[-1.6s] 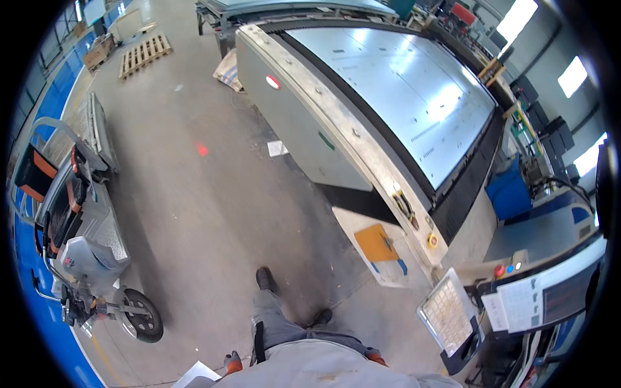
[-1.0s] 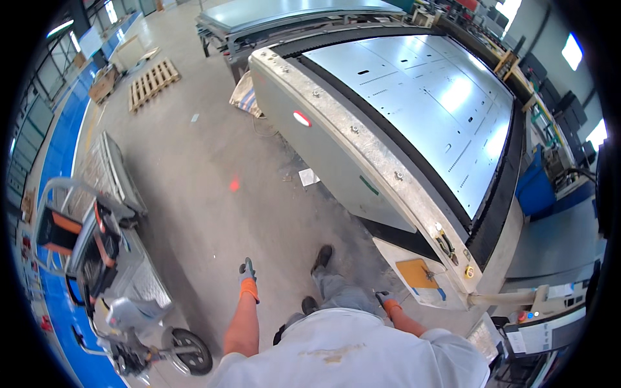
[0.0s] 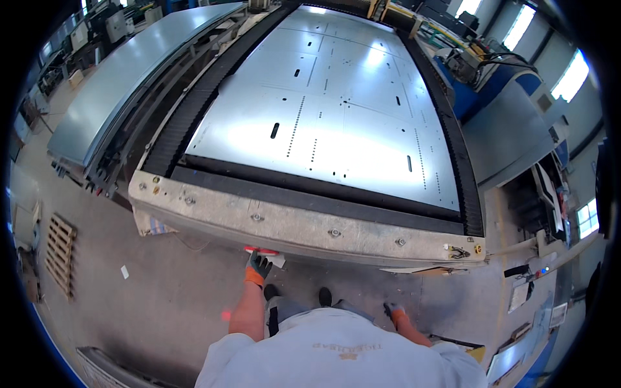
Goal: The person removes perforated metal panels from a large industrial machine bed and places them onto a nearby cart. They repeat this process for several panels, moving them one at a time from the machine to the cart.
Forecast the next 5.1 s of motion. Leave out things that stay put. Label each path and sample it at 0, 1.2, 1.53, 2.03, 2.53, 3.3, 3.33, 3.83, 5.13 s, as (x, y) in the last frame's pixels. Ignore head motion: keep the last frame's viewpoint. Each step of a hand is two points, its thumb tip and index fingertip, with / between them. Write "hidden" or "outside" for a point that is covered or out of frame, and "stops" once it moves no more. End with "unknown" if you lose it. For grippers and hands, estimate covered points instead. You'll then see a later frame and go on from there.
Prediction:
red and white remote control: (262, 251) (310, 230) (317, 233) (318, 239) (312, 239) (313, 242) (313, 242) (312, 239) (308, 239)
left hand: (262, 254)/(269, 253) (310, 235)/(314, 220) (313, 239)/(321, 222) (313, 246)/(316, 226) (308, 250)/(308, 226) (313, 250)/(313, 229) (314, 250)/(313, 230) (311, 246)/(310, 224) (305, 248)/(310, 242)
right hand: (392, 307)/(392, 308) (319, 228)/(318, 211) (325, 229)/(326, 213) (324, 235)/(325, 220) (319, 233)/(319, 221) (319, 235)/(321, 224) (320, 235)/(320, 224) (318, 232)/(320, 221) (311, 232)/(315, 220)

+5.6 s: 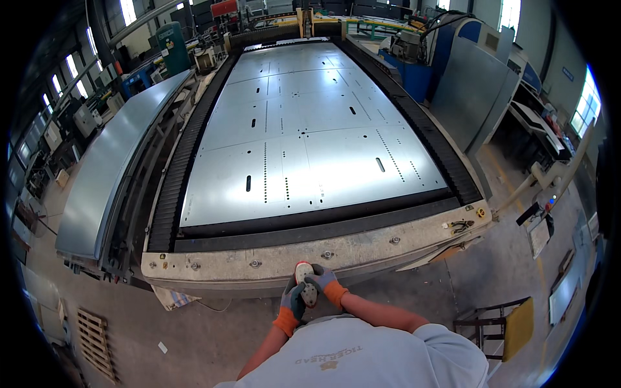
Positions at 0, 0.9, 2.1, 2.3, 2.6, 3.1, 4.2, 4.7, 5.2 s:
red and white remote control: (307, 283) (305, 285) (263, 293) (264, 292) (262, 296) hidden hidden hidden hidden
left hand: (301, 286)/(304, 279) (302, 291)/(306, 284) (252, 287)/(261, 281) (255, 287)/(262, 284) (265, 297)/(270, 299) (261, 202)/(256, 201) (250, 173)/(244, 182) (249, 179)/(245, 189) (246, 174)/(240, 183)
right hand: (306, 276)/(308, 268) (305, 278)/(305, 270) (343, 297)/(344, 294) (364, 304)/(364, 303) (386, 284)/(383, 283) (353, 228)/(353, 225) (344, 209)/(342, 209) (331, 193)/(332, 186) (307, 182)/(305, 186)

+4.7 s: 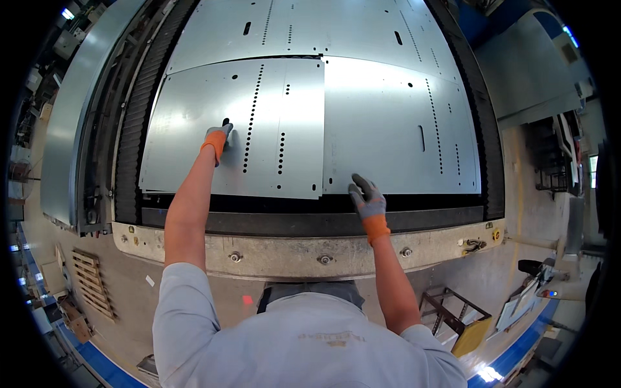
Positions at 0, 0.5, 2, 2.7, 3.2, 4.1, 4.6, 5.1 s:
perforated metal panel: (236, 126) (229, 130) (212, 173) stops
perforated metal panel: (403, 131) (403, 131) (393, 131) (407, 132) (404, 134) (403, 122) (325, 126) (233, 160)
left hand: (232, 125)/(226, 137) (226, 125)/(218, 136) (315, 139)/(302, 144) (324, 130)/(317, 129) (318, 129)/(315, 141) (321, 107)/(316, 110) (206, 146)/(203, 147) (126, 144)/(110, 143)
right hand: (351, 189)/(356, 176) (319, 164)/(314, 161) (387, 196)/(380, 192) (415, 201)/(407, 195) (410, 188)/(404, 188) (424, 194)/(413, 199) (427, 188)/(415, 181) (301, 267)/(293, 264)

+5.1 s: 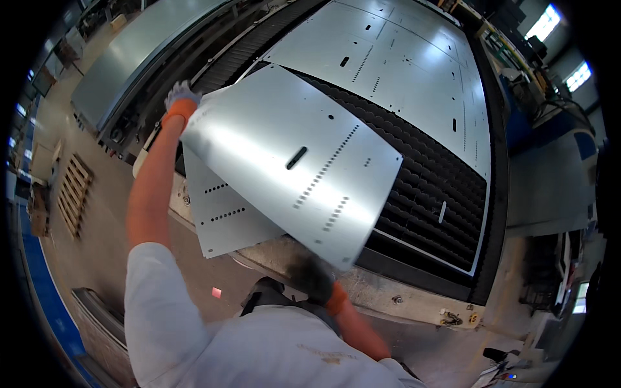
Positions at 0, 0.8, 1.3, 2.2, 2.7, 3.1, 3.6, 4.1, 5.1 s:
perforated metal panel: (225, 213) (225, 213) (225, 213) (263, 176) hidden hidden hidden hidden hidden
perforated metal panel: (296, 155) (258, 149) (244, 150) (246, 171) (243, 166) (243, 166) (245, 166) (243, 166) (241, 158)
left hand: (200, 91)/(185, 81) (257, 246)/(267, 245) (216, 249)/(219, 251) (212, 277)/(215, 279) (207, 268)/(211, 272) (208, 267)/(211, 271) (208, 262)/(208, 259) (208, 265)/(209, 261) (195, 240)/(197, 240)
right hand: (313, 269)/(305, 264) (299, 217)/(295, 223) (321, 192)/(312, 194) (305, 242)/(302, 240) (300, 234)/(299, 235) (301, 234)/(300, 235) (299, 234)/(299, 236) (299, 236)/(298, 237) (287, 224)/(287, 232)

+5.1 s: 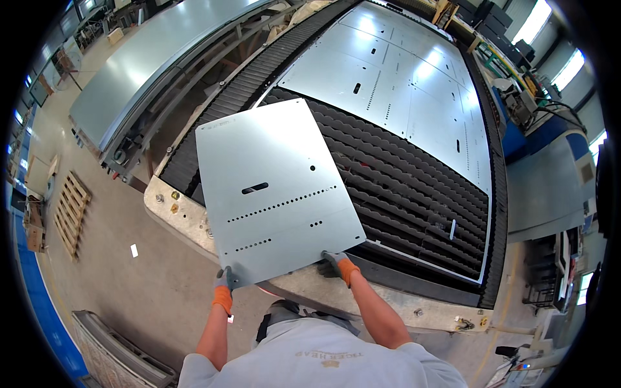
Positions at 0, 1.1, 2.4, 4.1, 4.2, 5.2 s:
perforated metal panel: (353, 85) (353, 85) (353, 90) (275, 179) (272, 182) (267, 187)
left hand: (228, 267)/(227, 267) (316, 194)/(309, 176) (316, 194)/(309, 177) (214, 230)/(219, 229) (213, 236)/(217, 236) (265, 222)/(254, 206)
right hand: (324, 252)/(322, 259) (408, 151)/(399, 151) (403, 130)/(396, 134) (330, 238)/(320, 238) (328, 241)/(319, 239) (372, 230)/(363, 229)

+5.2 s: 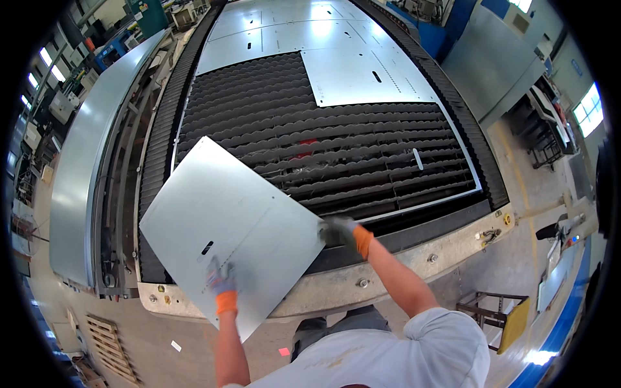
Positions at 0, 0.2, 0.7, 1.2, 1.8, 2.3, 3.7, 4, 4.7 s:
perforated metal panel: (364, 77) (364, 77) (361, 74) (366, 71) (370, 90) (351, 194) (238, 231) (229, 245) (225, 240)
left hand: (234, 271)/(216, 263) (280, 240)/(260, 231) (285, 237)/(264, 228) (285, 235)/(265, 226) (285, 236)/(264, 227) (280, 228)/(301, 224) (242, 348)/(231, 343) (235, 330)/(233, 327) (228, 321)/(231, 323)
right hand: (329, 218)/(320, 222) (339, 137)/(330, 139) (324, 100)/(317, 104) (326, 96)/(319, 100) (351, 129)/(354, 139) (368, 289)/(364, 293) (317, 215)/(323, 207) (321, 215)/(330, 204) (327, 226)/(332, 222)

